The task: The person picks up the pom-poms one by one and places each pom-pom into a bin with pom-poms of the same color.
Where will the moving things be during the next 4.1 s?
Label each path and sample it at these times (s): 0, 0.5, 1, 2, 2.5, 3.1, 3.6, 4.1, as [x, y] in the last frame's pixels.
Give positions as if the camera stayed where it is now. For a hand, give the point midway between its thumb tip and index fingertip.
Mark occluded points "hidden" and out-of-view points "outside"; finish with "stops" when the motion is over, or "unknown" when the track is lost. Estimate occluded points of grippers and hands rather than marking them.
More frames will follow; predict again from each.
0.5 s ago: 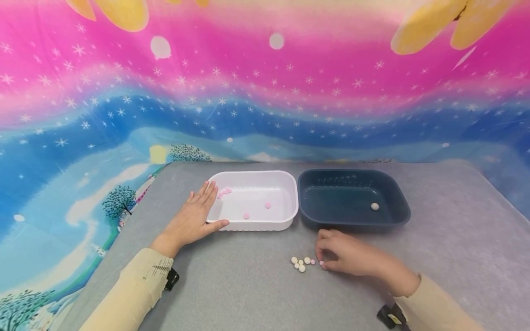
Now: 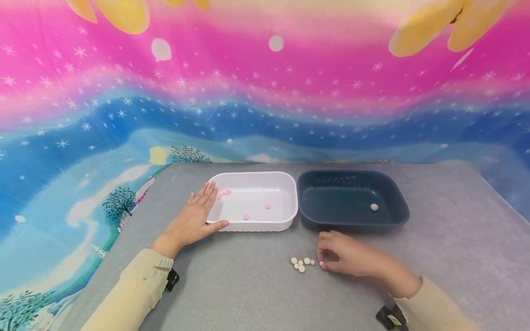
small pink pom-pom: [321, 263] [322, 264] [321, 264] [317, 261] [313, 258] [308, 256] [303, 254] [299, 252]
right hand: [324, 267] [325, 269] [324, 268] [320, 265] [315, 262] [310, 261] [305, 258] [302, 255]

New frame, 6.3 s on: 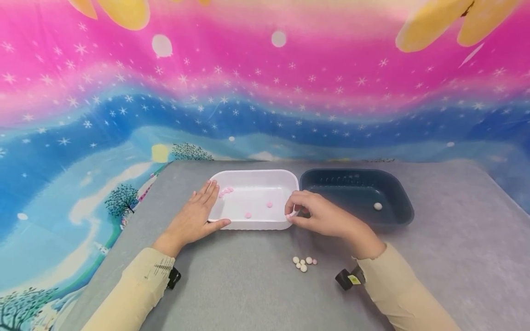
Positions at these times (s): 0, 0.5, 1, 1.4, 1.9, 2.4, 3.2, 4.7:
small pink pom-pom: [288, 217] [287, 213] [285, 209] [283, 204] hidden hidden hidden hidden
right hand: [291, 220] [289, 216] [287, 212] [286, 207] [283, 206] [284, 206] [289, 207] [305, 219]

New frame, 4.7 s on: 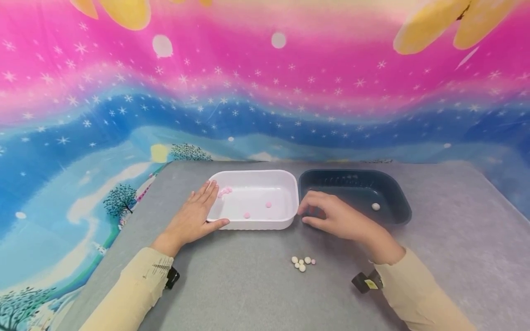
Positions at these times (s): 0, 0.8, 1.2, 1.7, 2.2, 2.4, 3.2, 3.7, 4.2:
right hand: [304, 219] [326, 236] [327, 246] [323, 253] [318, 259] [318, 260] [317, 263] stops

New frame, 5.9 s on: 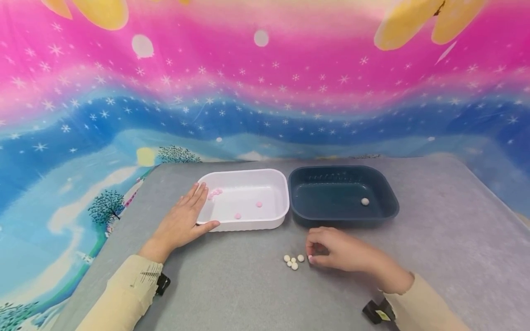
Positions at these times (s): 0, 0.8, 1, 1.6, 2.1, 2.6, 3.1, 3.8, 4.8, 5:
small pink pom-pom: [311, 257] [306, 253] [304, 252] [299, 249] [293, 246] [289, 241] [283, 233] [277, 219] [273, 208] [272, 207]
right hand: [313, 261] [309, 257] [307, 256] [301, 254] [296, 249] [291, 244] [286, 236] [280, 222] [275, 209] [275, 209]

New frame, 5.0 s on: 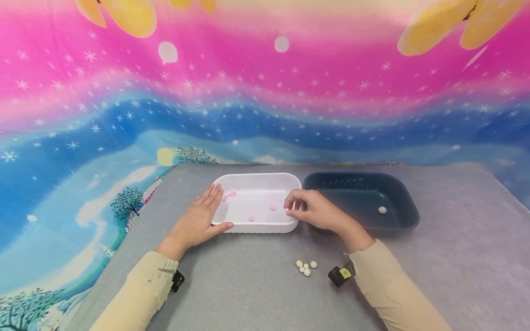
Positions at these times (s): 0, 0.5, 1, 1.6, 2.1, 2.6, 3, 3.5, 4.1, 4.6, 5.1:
right hand: [289, 213] [293, 213] [301, 219] [312, 223] [325, 220] [347, 213] [367, 207] [388, 202] [396, 203] stops

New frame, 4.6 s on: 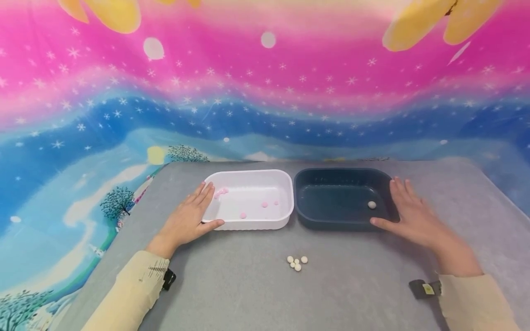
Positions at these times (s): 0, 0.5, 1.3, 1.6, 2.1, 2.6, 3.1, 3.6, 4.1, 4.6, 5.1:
left hand: [220, 205] [220, 205] [221, 206] [223, 209] [243, 216] [267, 227] [284, 242] [294, 251] [296, 261] stops

